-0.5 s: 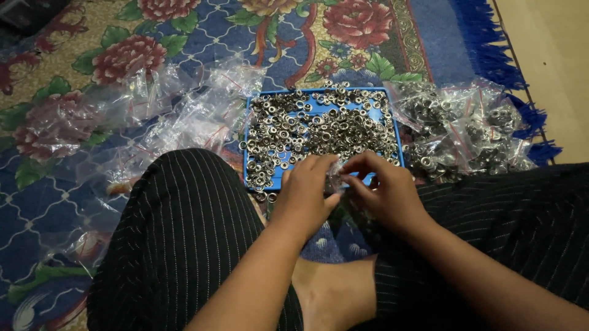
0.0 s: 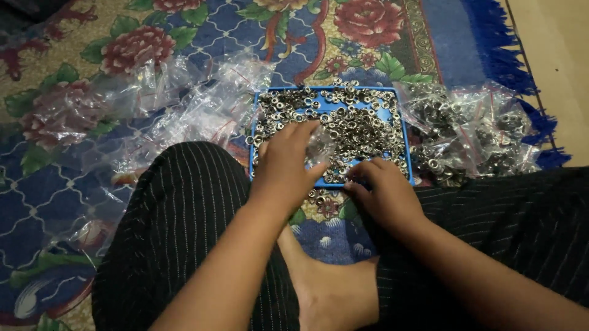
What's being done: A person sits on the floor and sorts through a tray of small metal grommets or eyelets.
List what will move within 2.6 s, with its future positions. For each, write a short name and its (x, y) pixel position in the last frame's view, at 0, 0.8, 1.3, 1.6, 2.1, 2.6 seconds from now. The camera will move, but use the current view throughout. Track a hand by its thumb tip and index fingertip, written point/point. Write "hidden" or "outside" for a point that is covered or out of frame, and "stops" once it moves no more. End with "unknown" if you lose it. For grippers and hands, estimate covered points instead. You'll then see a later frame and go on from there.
small clear plastic bag of grommets: (318, 147) (331, 171) (309, 150) stops
left hand: (324, 165)/(317, 125) (333, 186)/(331, 149) (322, 167)/(303, 131) stops
right hand: (348, 190)/(350, 179) (347, 175)/(348, 164) (301, 214)/(293, 204) (301, 210)/(297, 203) (310, 202)/(305, 193) (339, 201)/(339, 181)

